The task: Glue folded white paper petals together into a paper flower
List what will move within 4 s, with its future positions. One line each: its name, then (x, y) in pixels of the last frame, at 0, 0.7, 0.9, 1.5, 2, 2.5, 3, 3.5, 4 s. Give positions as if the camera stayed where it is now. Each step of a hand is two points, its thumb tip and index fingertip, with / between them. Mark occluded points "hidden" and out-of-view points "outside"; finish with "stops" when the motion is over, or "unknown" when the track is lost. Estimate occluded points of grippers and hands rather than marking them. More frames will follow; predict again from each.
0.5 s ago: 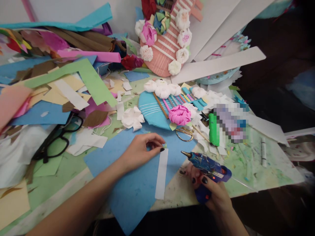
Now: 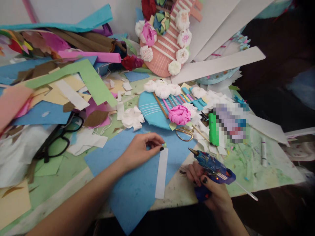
blue hot glue gun: (213, 167) (213, 169) (205, 169) (208, 168) (219, 159) (225, 162) (214, 159) (213, 156) (216, 158)
right hand: (202, 175)/(201, 178) (199, 174)/(198, 181) (192, 178)/(191, 175) (197, 180)/(195, 181) (207, 167)/(209, 168) (212, 175)/(212, 172) (203, 169)/(209, 169) (201, 163)/(212, 163) (202, 166)/(202, 163)

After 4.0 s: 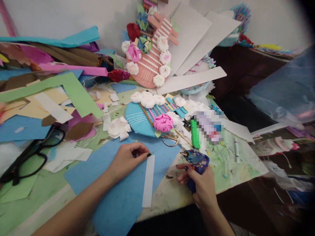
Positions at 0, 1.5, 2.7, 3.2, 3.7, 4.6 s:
blue hot glue gun: (196, 159) (196, 157) (191, 160) (177, 160) (174, 163) (164, 174)
left hand: (148, 154)/(149, 156) (149, 155)/(149, 155) (139, 145)/(137, 144) (184, 196)/(178, 218) (168, 198)/(165, 219) (168, 207)/(167, 219)
right hand: (185, 168)/(185, 165) (186, 169)/(190, 162) (190, 181)/(196, 160) (178, 168)/(179, 158) (173, 165)/(173, 168) (170, 174)/(165, 175)

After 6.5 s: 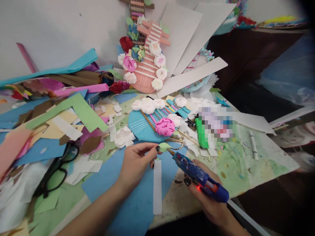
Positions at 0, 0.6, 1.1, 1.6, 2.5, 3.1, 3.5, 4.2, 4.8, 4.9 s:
blue hot glue gun: (198, 176) (199, 180) (195, 187) (198, 188) (196, 192) (196, 196) (194, 195) (205, 181) (227, 179) (227, 179)
small green paper leaf: (164, 147) (163, 147) (164, 150) (164, 151) (166, 151) (165, 151) (166, 153) (166, 150) (163, 140) (164, 140)
left hand: (159, 147)/(161, 149) (160, 148)/(161, 148) (163, 151)/(163, 149) (161, 151)/(164, 150) (160, 153)/(164, 151) (161, 151)/(162, 148) (164, 154)/(164, 152) (160, 152)/(164, 152) (161, 149)/(167, 146) (162, 148)/(168, 145)
right hand: (188, 179)/(191, 184) (190, 180)/(194, 185) (186, 184)/(188, 185) (188, 185)/(191, 189) (188, 189)/(188, 191) (189, 194)/(190, 196) (186, 191)/(188, 194) (194, 178)/(196, 178) (210, 171)/(213, 171) (208, 173)/(213, 172)

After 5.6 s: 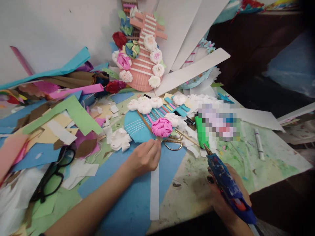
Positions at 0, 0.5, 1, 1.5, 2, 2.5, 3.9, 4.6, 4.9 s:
blue hot glue gun: (227, 186) (229, 186) (227, 186) (224, 189) (204, 180) (197, 173) (198, 206) (200, 215) (200, 219)
small green paper leaf: (159, 139) (158, 139) (149, 141) (140, 143) (131, 144) stops
small green paper leaf: hidden hidden hidden (154, 162) (154, 162) (154, 162) (158, 173) (160, 175) (163, 174)
left hand: (158, 147)/(164, 144) (160, 146)/(162, 144) (159, 144)/(163, 141) (141, 147)/(150, 145) (142, 154)/(144, 156) (155, 146)/(154, 151) (154, 183)/(159, 180) (155, 184)/(162, 182) (156, 185)/(160, 181)
right hand: (209, 178)/(211, 178) (208, 177)/(212, 178) (209, 178)/(212, 179) (208, 181)/(211, 182) (194, 179)/(193, 176) (186, 178)/(187, 177) (192, 207)/(197, 214) (194, 210)/(200, 220) (190, 212)/(199, 221)

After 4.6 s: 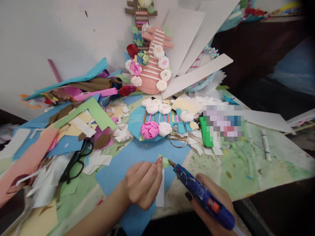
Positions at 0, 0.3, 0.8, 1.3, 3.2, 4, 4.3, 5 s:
blue hot glue gun: (201, 195) (200, 198) (201, 198) (204, 197) (290, 152) stops
small green paper leaf: (166, 163) (169, 163) (167, 160) (168, 161) (164, 149) (158, 143) (158, 141) (158, 140)
left hand: (162, 169)/(168, 167) (163, 169)/(167, 167) (161, 168)/(165, 163) (161, 168)/(165, 165) (168, 154)/(166, 161) (165, 146)/(162, 153) (166, 145)/(163, 152) (156, 142)/(155, 140)
right hand: (196, 195)/(201, 203) (192, 197)/(200, 204) (194, 198)/(201, 204) (195, 197)/(200, 202) (235, 153)/(232, 149) (162, 148)/(162, 152) (162, 146)/(164, 150) (160, 142)/(162, 145)

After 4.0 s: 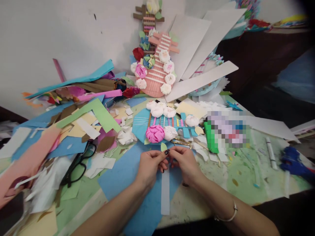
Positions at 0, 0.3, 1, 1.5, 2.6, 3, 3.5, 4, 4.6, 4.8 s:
blue paper guitar decorated with flowers: (162, 123) (162, 123) (161, 123) (161, 123) (162, 122) (163, 123) (160, 100) (163, 83) (169, 82) (169, 83)
left hand: (172, 151)/(167, 158) (173, 151)/(168, 158) (161, 146)/(160, 144) (163, 141)/(161, 140) (154, 150)/(154, 147) (142, 134)/(144, 132) (151, 130)/(146, 125) (161, 101)/(163, 101) unknown
right hand: (168, 153)/(168, 157) (168, 151)/(170, 155) (166, 146)/(167, 150) (166, 146)/(167, 150) (169, 145)/(169, 147) (164, 143)/(166, 140) (181, 126)/(179, 111) (188, 82)/(185, 83) (188, 84)/(186, 84) unknown

